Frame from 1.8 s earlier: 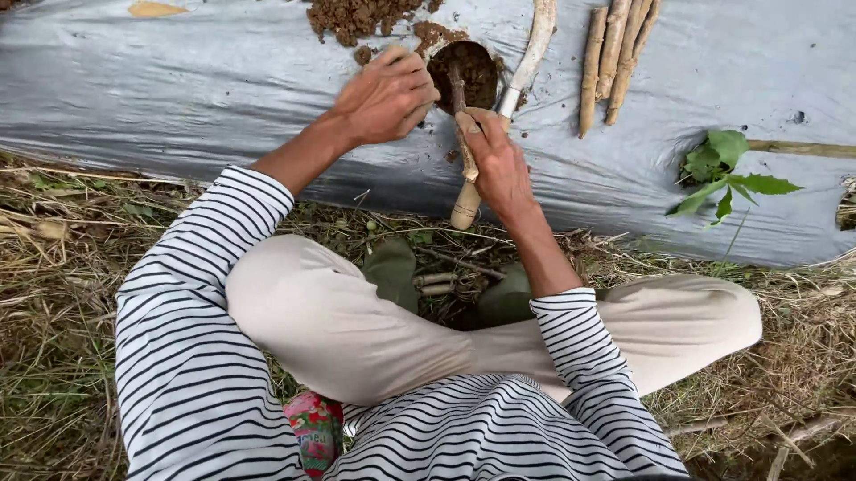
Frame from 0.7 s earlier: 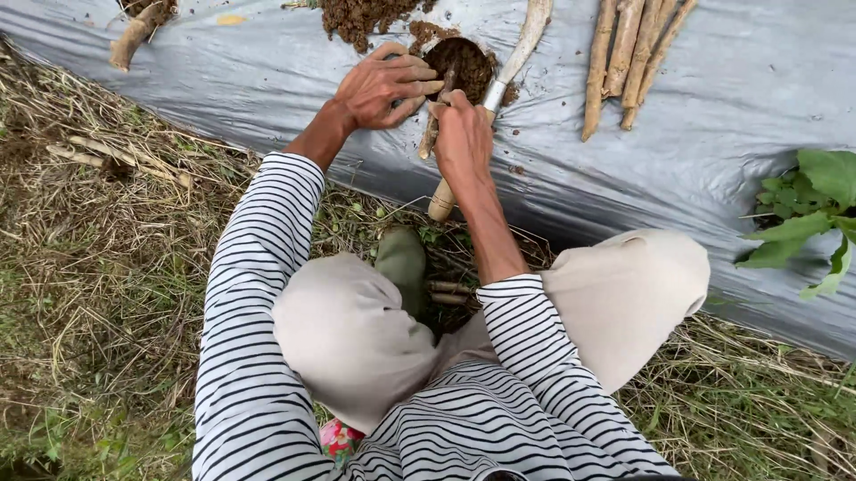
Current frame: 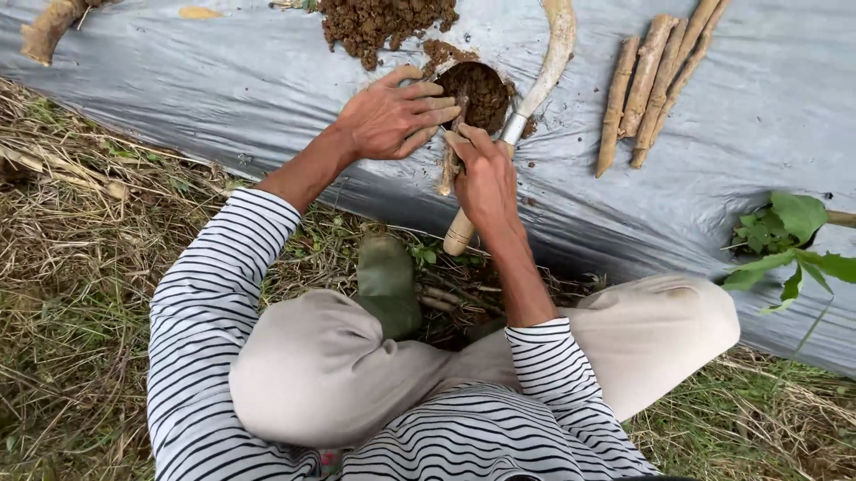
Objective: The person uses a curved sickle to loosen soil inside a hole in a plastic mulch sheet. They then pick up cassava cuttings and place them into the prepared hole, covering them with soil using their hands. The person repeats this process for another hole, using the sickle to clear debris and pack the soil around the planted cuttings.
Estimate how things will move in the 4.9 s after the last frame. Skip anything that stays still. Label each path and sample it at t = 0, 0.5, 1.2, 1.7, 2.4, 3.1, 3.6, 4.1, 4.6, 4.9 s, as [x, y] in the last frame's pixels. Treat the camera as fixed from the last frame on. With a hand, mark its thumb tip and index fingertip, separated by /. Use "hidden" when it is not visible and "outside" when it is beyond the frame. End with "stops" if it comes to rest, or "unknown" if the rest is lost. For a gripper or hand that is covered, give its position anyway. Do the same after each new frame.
short brown cassava cutting: [452, 150] [455, 134] [458, 132] [420, 127] stops
curved sickle with wooden handle: [514, 127] [514, 127] [514, 127] [522, 120] [563, 44] stops
left hand: [433, 129]/[454, 110] [441, 131]/[458, 106] [447, 132]/[458, 103] [446, 117]/[454, 103] [406, 58]/[394, 28] [392, 44]/[413, 40] [421, 80]/[442, 53] [393, 85]/[385, 42] [377, 87]/[378, 59] [412, 98]/[415, 50]
right hand: [469, 170]/[451, 134] [465, 165]/[460, 149] [465, 164]/[455, 131] [494, 139]/[531, 125] [499, 49]/[506, 20] [439, 50]/[443, 16] [466, 69]/[464, 41] [440, 63]/[445, 55] [429, 80]/[422, 63] [445, 62]/[446, 55]

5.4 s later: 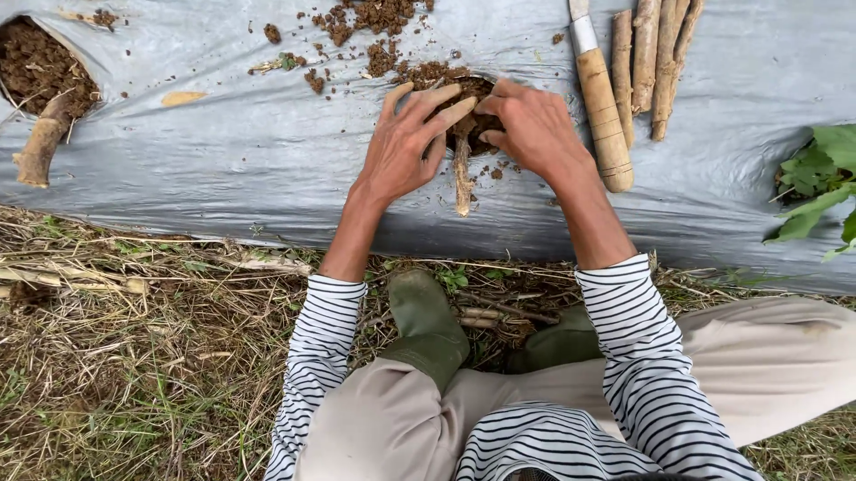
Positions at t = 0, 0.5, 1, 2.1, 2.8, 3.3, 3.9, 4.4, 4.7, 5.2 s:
left hand: [437, 132]/[471, 101] [460, 134]/[459, 118] [451, 131]/[461, 117] [382, 97]/[317, 64] [356, 69]/[321, 23] [370, 51]/[341, 10] [339, 87]/[290, 56] [416, 126]/[412, 89] [415, 141]/[422, 120] [424, 130]/[417, 92]
right hand: [494, 136]/[488, 108] [488, 143]/[486, 125] [481, 126]/[485, 108] [358, 49]/[340, 8] [345, 26]/[335, 4] [381, 33]/[367, 19] [368, 89]/[350, 74] [467, 106]/[451, 91] [449, 121]/[437, 104] [451, 103]/[445, 92]

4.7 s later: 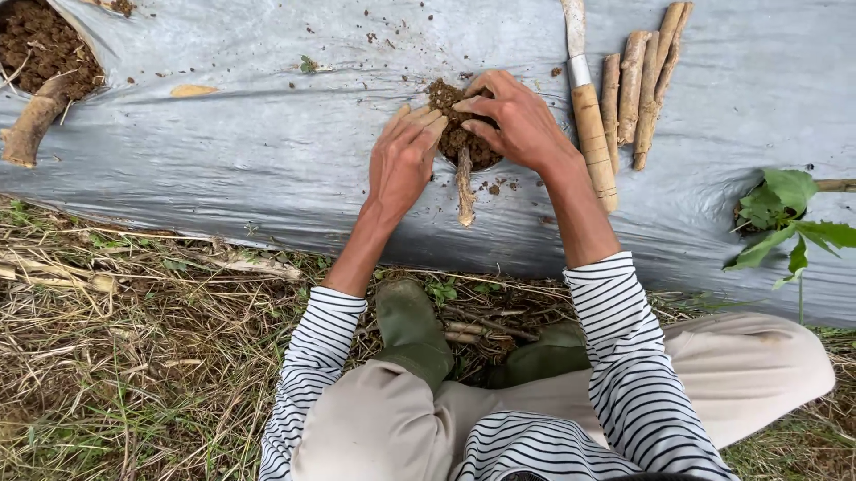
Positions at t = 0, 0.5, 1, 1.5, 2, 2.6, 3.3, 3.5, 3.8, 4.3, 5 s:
left hand: [435, 141]/[445, 121] [446, 132]/[442, 94] [420, 119]/[422, 88] [426, 129]/[430, 117] [425, 127]/[424, 133] [435, 142]/[439, 138] [442, 148]/[444, 137] [440, 148]/[430, 151] [443, 151]/[431, 155] [433, 136]/[428, 137] [444, 161]/[445, 112]
right hand: [472, 125]/[463, 107] [474, 108]/[469, 98] [512, 155]/[528, 141] [477, 149]/[481, 127] [486, 167]/[493, 151] [484, 148]/[493, 124] [464, 160]/[467, 143] [474, 156]/[471, 146] [473, 140]/[469, 130] [449, 143]/[440, 134] [467, 121]/[466, 121]

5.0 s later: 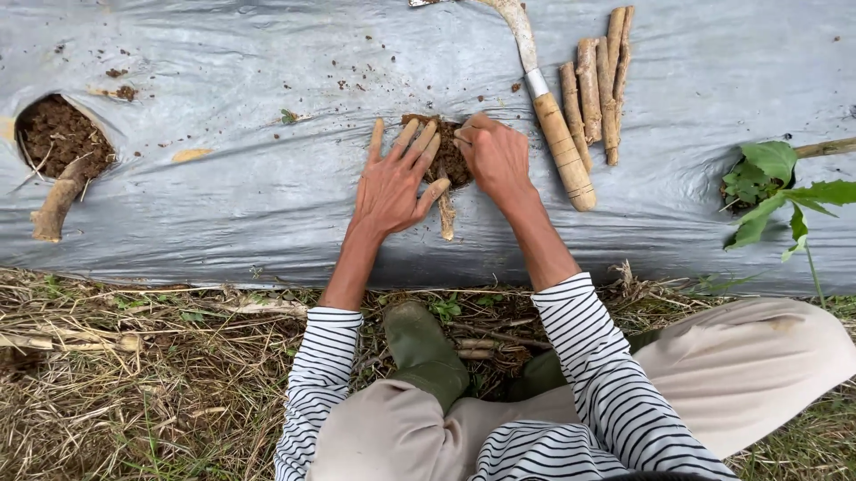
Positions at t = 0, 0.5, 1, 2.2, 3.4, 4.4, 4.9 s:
curved sickle with wooden handle: [536, 84] [536, 84] [536, 84] [536, 84] [635, 141] [639, 199] [752, 252]
left hand: [444, 182]/[438, 137] [446, 183]/[443, 142] [429, 190]/[437, 160] [446, 166]/[443, 138] [534, 173]/[542, 125] [534, 192]/[511, 159] [647, 264]/[655, 253]
right hand: [461, 141]/[461, 141] [464, 165]/[460, 162] [465, 175]/[463, 170] [474, 150]/[458, 143] [611, 168]/[635, 160] [624, 211]/[634, 201] [737, 245]/[732, 249]

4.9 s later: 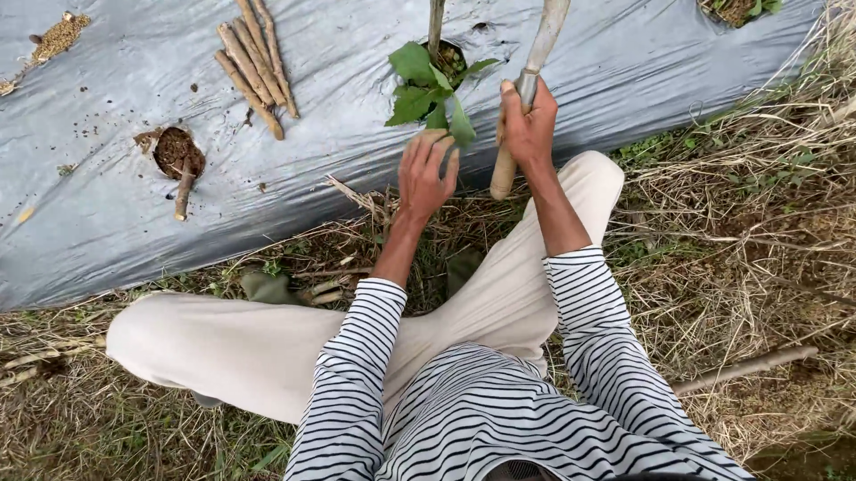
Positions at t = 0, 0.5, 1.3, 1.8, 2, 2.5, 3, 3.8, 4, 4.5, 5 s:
curved sickle with wooden handle: [527, 86] [496, 73] [481, 83] [469, 71] [467, 69] [468, 68] [471, 71] [481, 73] [483, 78] [490, 75] [495, 75]
leafy green weeds: [431, 91] [395, 90] [407, 135] [373, 114] [363, 117] [376, 108] [372, 94] [389, 66] [367, 48] [392, 67] [417, 87]
left hand: [453, 146]/[449, 133] [413, 86]/[411, 88] [421, 91]/[421, 102] [380, 91]/[379, 92] [364, 99]/[373, 97] [393, 123]/[382, 94] [380, 95]/[383, 92] [394, 77]/[394, 68] [375, 59]/[373, 47] [419, 80]/[409, 74] [455, 70]/[456, 67]
right hand: [503, 86]/[506, 93] [485, 79]/[489, 94] [470, 90]/[472, 102] [459, 77]/[465, 92] [458, 77]/[468, 92] [457, 73]/[470, 94] [458, 75]/[471, 94] [470, 78]/[476, 95] [471, 81]/[483, 101] [479, 83]/[485, 100] [483, 82]/[493, 95]

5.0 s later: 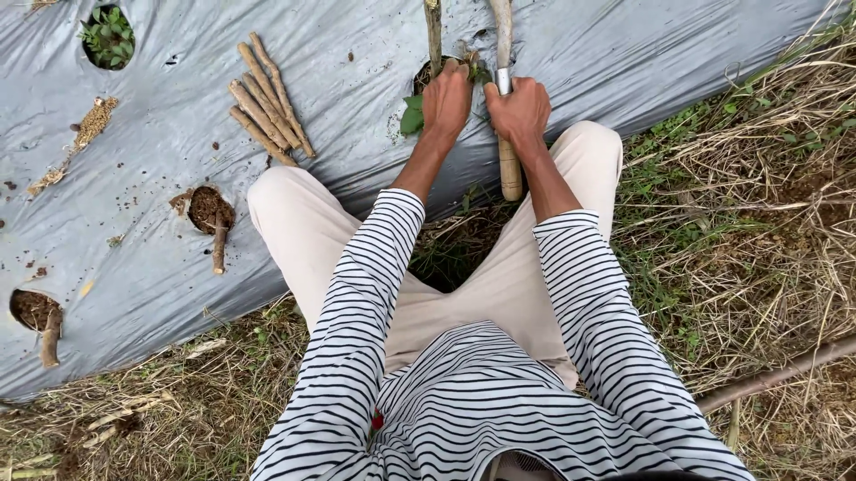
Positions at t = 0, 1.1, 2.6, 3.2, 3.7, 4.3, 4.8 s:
curved sickle with wooden handle: [503, 80] [498, 89] [487, 91] [453, 98] [349, 170] stops
leafy green weeds: [425, 104] [445, 172] [491, 238] stops
pale greenish cassava stem with roots: [433, 29] [433, 29] [446, 47] [399, 114] [483, 148] [499, 170] [531, 157]
left hand: [460, 83]/[460, 81] [450, 159]/[456, 138] [448, 74]/[429, 44] [425, 101]/[419, 92] [452, 133]/[454, 107] [464, 134]/[459, 127] [461, 112]/[465, 113]
right hand: [492, 89]/[502, 100] [501, 118]/[513, 117] [496, 127]/[519, 107] [492, 123]/[510, 113] [459, 136]/[481, 136] [486, 153]/[490, 168] [514, 158]/[518, 152]

